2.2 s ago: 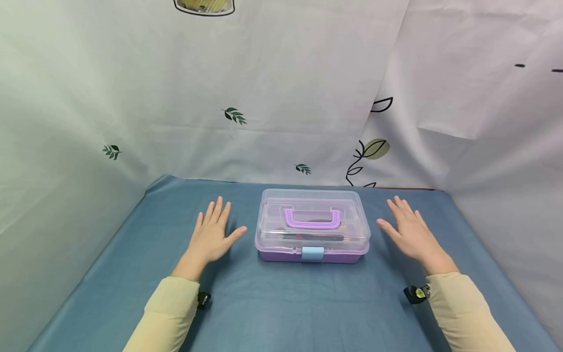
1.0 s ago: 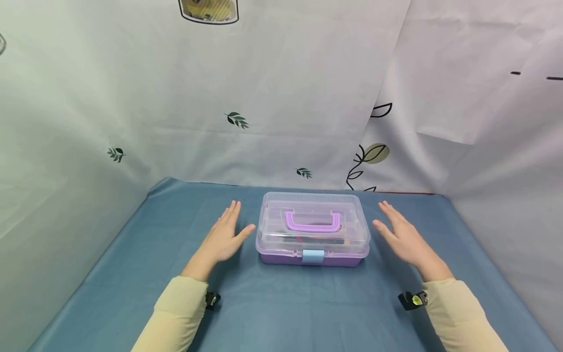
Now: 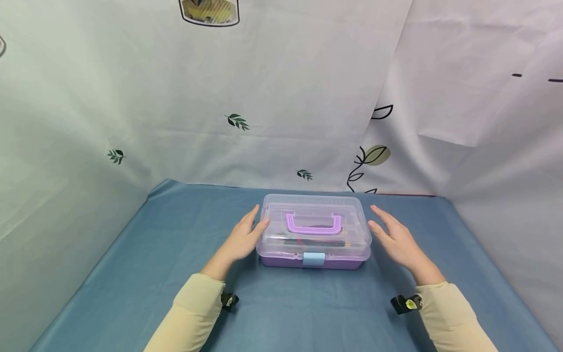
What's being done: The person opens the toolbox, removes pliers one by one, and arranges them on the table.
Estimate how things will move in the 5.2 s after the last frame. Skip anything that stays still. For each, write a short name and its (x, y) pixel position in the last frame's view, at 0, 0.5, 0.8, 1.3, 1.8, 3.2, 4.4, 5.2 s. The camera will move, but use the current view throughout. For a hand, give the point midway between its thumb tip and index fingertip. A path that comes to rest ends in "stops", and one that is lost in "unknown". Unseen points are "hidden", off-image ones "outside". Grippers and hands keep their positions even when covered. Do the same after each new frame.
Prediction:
right hand: (369, 216) (368, 218) (365, 219) (364, 226) (338, 251) (318, 265) (319, 267) (317, 270)

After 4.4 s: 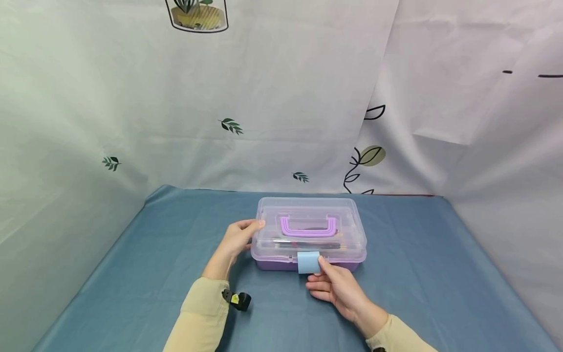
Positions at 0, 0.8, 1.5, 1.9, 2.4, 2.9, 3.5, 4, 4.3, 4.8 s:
right hand: (314, 270) (312, 273) (313, 266) (313, 263) (314, 264) (312, 273) (309, 279) (325, 261) (346, 244) (354, 233)

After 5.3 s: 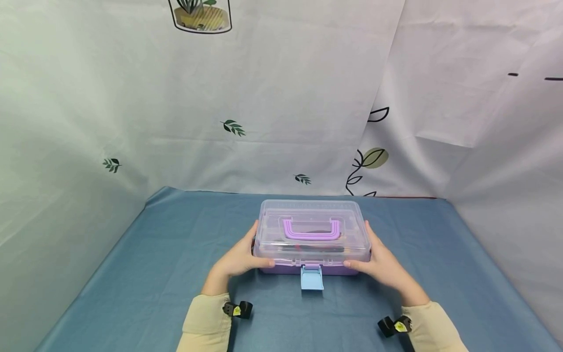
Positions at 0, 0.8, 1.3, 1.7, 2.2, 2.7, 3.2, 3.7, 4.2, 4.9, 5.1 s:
left hand: (261, 240) (261, 245) (261, 244) (262, 243) (262, 241) (261, 238) (261, 234) (262, 227) (261, 220) (260, 213) (260, 210)
right hand: (355, 242) (349, 245) (348, 247) (348, 247) (350, 246) (352, 243) (355, 241) (359, 233) (362, 227) (363, 219) (364, 217)

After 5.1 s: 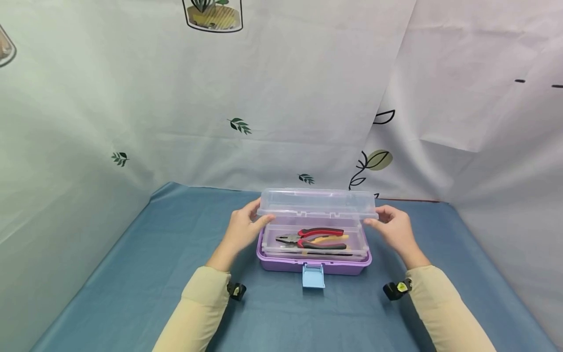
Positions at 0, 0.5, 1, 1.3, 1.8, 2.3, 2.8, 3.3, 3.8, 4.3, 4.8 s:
purple toolbox with clear lid: (315, 233) (315, 230) (315, 227) (315, 225) (314, 223) (315, 223) (315, 223) (315, 221) stops
left hand: (264, 207) (265, 199) (264, 192) (265, 188) (259, 188) (256, 194) (256, 201) (256, 197) (257, 194) stops
right hand: (366, 218) (367, 210) (366, 204) (366, 200) (364, 192) (371, 199) (371, 200) (370, 198) (369, 194) stops

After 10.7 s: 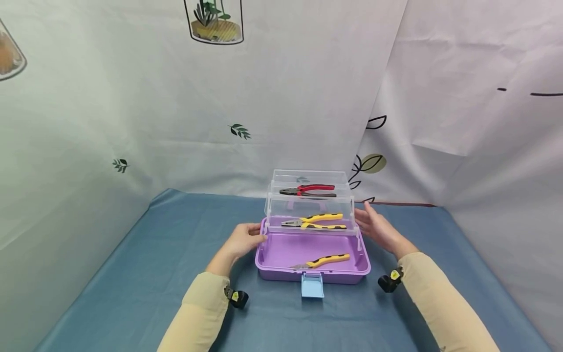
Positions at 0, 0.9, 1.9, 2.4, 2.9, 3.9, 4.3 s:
right hand: (357, 206) (348, 204) (333, 197) (326, 197) (323, 196) (322, 196) (321, 191)

